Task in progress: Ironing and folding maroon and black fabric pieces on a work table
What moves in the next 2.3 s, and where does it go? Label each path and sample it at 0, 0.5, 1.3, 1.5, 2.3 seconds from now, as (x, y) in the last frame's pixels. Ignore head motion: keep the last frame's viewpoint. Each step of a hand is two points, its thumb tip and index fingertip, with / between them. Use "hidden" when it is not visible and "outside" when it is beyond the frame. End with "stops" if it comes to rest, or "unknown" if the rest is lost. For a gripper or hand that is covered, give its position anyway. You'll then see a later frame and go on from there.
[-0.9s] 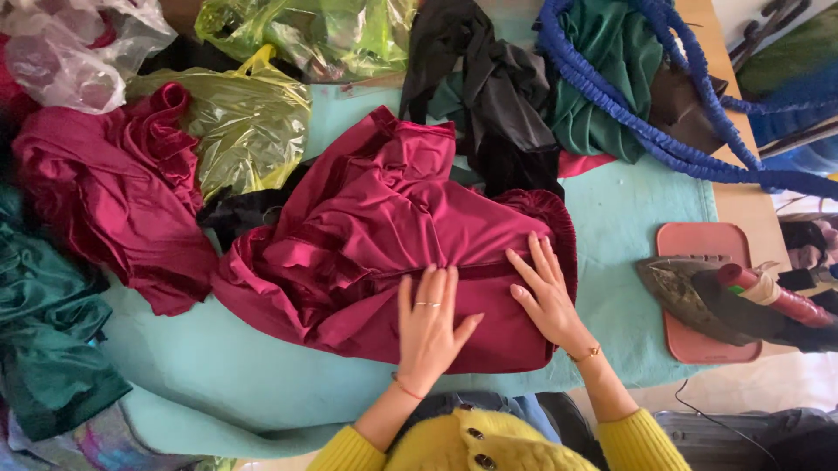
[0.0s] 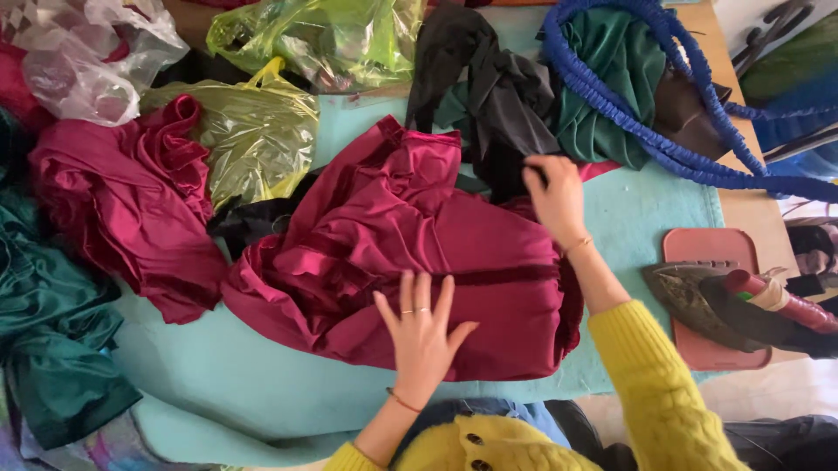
black fabric piece: (512, 124) (529, 132) (528, 92) (559, 38) (500, 264)
left hand: (477, 323)/(448, 279) (487, 297)/(470, 258) (427, 33)/(444, 36) outside (459, 359)/(440, 341)
right hand: (524, 176)/(523, 164) (578, 88)/(578, 93) (638, 31)/(630, 5) (709, 11)/outside (586, 324)/(582, 288)

